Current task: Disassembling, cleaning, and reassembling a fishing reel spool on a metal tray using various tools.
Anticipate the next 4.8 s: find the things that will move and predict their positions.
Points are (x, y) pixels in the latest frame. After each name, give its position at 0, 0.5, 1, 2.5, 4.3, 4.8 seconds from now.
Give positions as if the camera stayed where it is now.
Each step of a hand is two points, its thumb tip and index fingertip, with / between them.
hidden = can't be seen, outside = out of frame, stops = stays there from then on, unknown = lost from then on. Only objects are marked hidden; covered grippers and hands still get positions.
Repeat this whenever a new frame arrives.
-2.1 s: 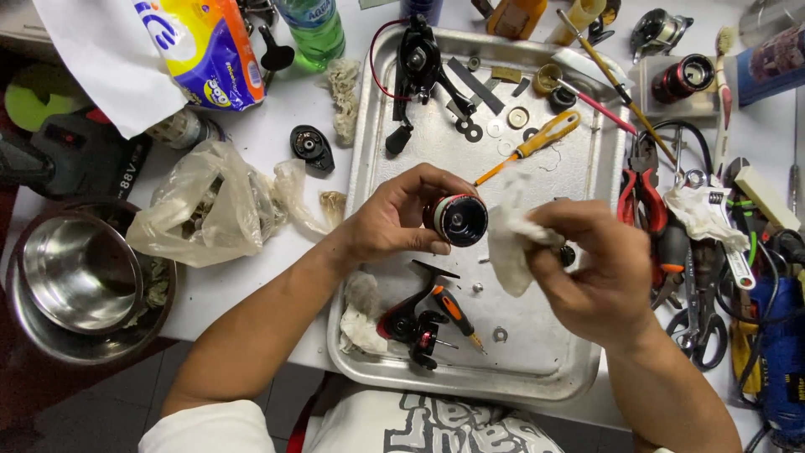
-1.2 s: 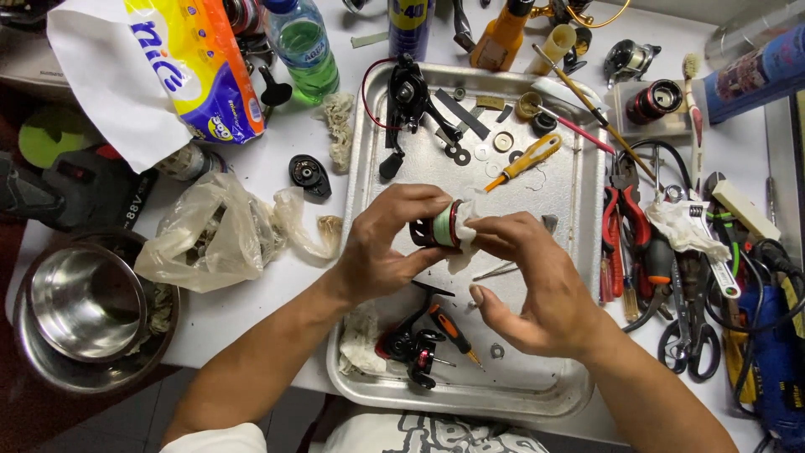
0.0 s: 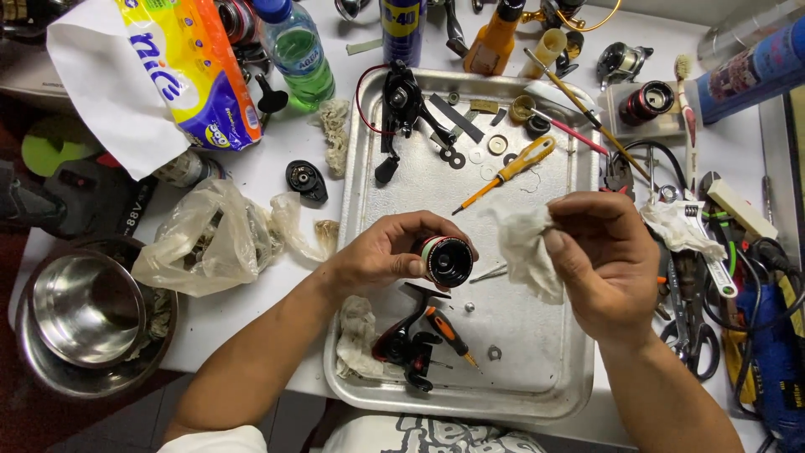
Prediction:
black and red reel spool: (445, 260) (437, 253) (447, 247) (427, 211) (438, 235) (438, 235)
crumpled white tissue: (528, 252) (461, 240) (474, 236) (557, 224) (602, 246) (518, 306)
left hand: (421, 271)/(459, 238) (426, 256)/(453, 232) (449, 265)/(460, 224) (435, 230)/(428, 199) (417, 327)/(406, 229) (435, 243)/(427, 193)
right hand: (549, 236)/(561, 209) (452, 297)/(462, 254) (478, 253)/(465, 249) (559, 223)/(566, 207) (597, 236)/(590, 214) (522, 307)/(513, 287)

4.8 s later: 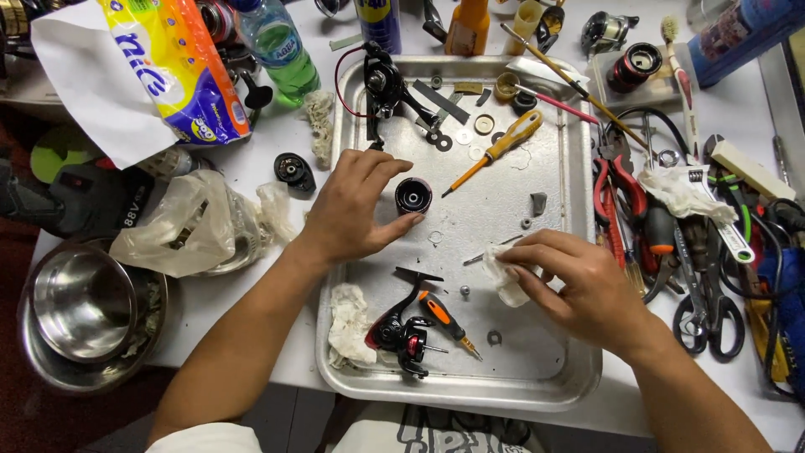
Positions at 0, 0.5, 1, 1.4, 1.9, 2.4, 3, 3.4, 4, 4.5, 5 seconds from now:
black and red reel spool: (413, 198) (410, 198) (445, 248) (430, 253) (433, 262) (442, 275) (447, 272) (428, 241) (431, 241) (403, 202) (370, 167)
crumpled white tissue: (508, 276) (517, 273) (504, 273) (468, 273) (463, 285) (468, 290) (471, 287) (496, 253) (537, 311) stops
left hand: (421, 219)/(409, 168) (419, 221)/(410, 180) (457, 282)/(458, 226) (457, 285)/(460, 231) (453, 295)/(462, 249) (460, 303)/(468, 251) (460, 297)/(469, 253) (451, 273)/(451, 215) (418, 267)/(452, 226) (391, 225)/(424, 194) (376, 189)/(374, 147)
right hand: (512, 277)/(502, 256) (517, 265)/(503, 255) (511, 272)/(510, 260) (467, 257)/(457, 252) (471, 272)/(451, 276) (463, 271)/(467, 282) (467, 269)/(463, 277) (498, 244)/(499, 238) (520, 303)/(521, 279) (545, 241)/(547, 213) (557, 199)/(562, 182)

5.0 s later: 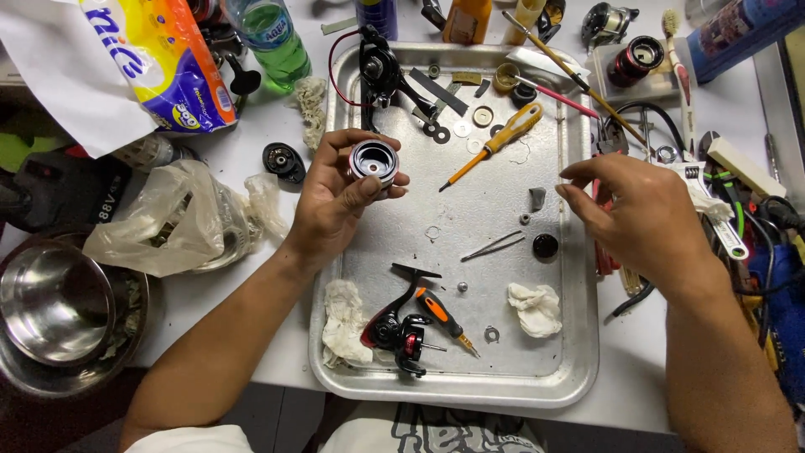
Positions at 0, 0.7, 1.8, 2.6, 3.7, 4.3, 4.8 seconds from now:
black and red reel spool: (374, 164) (389, 178) (403, 194) (409, 201) (397, 189) stops
yellow-handled screwdriver: (498, 141) (477, 177) (514, 250) stops
small black washer: (497, 131) hidden (495, 135) (470, 154) (396, 192) (391, 188) (398, 193)
silver metal washer: (463, 127) (463, 127) (463, 127) (463, 127) (463, 127) (459, 132) (448, 139)
left hand: (375, 186)/(372, 141) (396, 194)/(391, 153) (412, 219)/(407, 165) (415, 227)/(414, 171) (400, 215)/(401, 165) (401, 208)/(393, 159) (407, 214)/(399, 163)
right hand: (557, 197)/(562, 179) (494, 162)/(496, 155) (506, 145)/(505, 130) (485, 160)/(477, 144) (504, 116)/(492, 103) (466, 136)/(464, 121) (457, 140)/(457, 127)

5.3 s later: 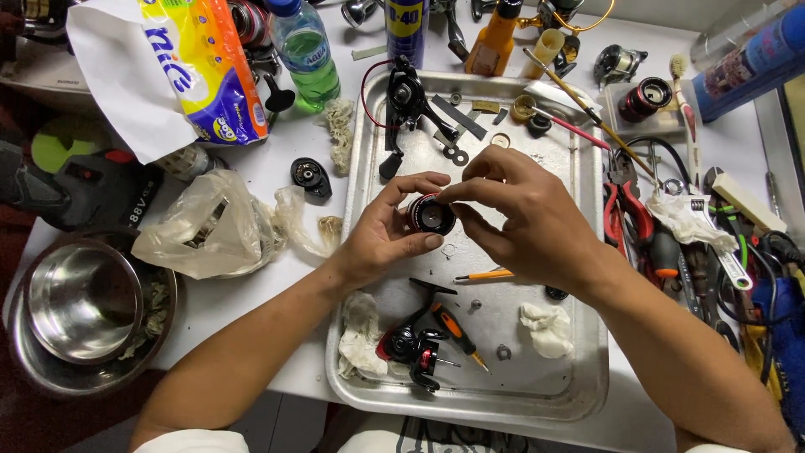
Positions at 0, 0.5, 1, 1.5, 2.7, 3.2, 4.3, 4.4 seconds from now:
small black washer: (459, 157) (459, 157) (464, 159) (441, 214) stops
small black washer: (450, 151) (450, 151) (450, 151) (450, 151) (453, 153) (473, 191) stops
silver metal washer: hidden hidden hidden hidden hidden (491, 175) (520, 168) (517, 180)
right hand: (457, 211)/(446, 206) (495, 145)/(490, 135) (472, 162)/(473, 154) (452, 210)/(446, 204) (463, 160)/(462, 148) (493, 181)/(488, 169) (527, 170)/(529, 158) (522, 182)/(524, 169)

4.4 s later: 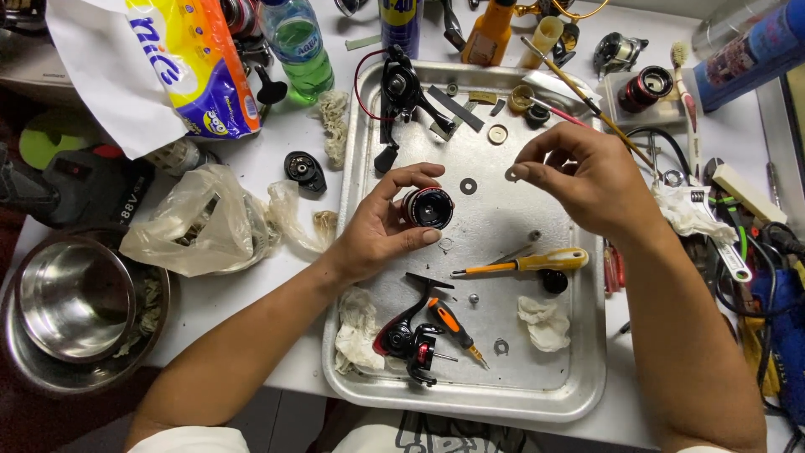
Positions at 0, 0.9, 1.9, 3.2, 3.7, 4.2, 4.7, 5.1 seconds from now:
black and red reel spool: (428, 209) (435, 230) (457, 271) (465, 295) (463, 295) (461, 289) (437, 228) (439, 241)
small black washer: (430, 211) hidden (457, 269) (466, 291) (464, 293) (462, 286) (439, 228) (440, 240)
silver metal washer: (513, 174) hidden (526, 225) (511, 244) (508, 250) (523, 231) (534, 201) (520, 214)
left hand: (436, 234)/(432, 182) (449, 260)/(452, 209) (449, 291)/(466, 254) (449, 308)/(474, 281) (451, 312)/(471, 279) (451, 312)/(469, 269) (441, 257)/(441, 210) (446, 268)/(445, 215)
right hand: (519, 176)/(521, 162) (459, 227)/(449, 226) (530, 225)/(544, 225) (511, 241)/(541, 239) (508, 246)/(537, 243) (521, 225)/(550, 223) (538, 193)/(544, 193) (526, 206)/(528, 202)

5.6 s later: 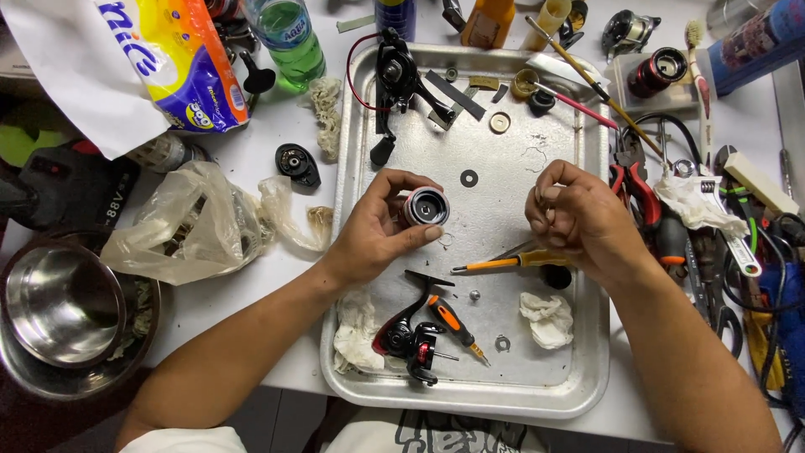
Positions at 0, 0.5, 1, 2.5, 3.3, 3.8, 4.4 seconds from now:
black and red reel spool: (426, 209) (414, 197) (422, 210) (434, 232) (417, 252) (415, 253) (410, 255)
small black washer: (426, 210) (414, 198) (423, 213) hidden hidden hidden hidden
silver metal washer: (541, 199) hidden hidden (438, 236) (438, 230) (436, 238) (430, 250)
left hand: (437, 231)/(425, 184) (425, 215)/(408, 176) (435, 236)/(422, 187) (443, 258)/(440, 209) (433, 239)/(452, 234) (431, 246)/(453, 227) (429, 265)/(445, 245)
right hand: (544, 191)/(539, 193) (516, 209)/(507, 199) (473, 190)/(475, 165) (459, 230)/(455, 217) (447, 230)/(448, 241) (442, 244)/(448, 254) (438, 252)/(428, 243)

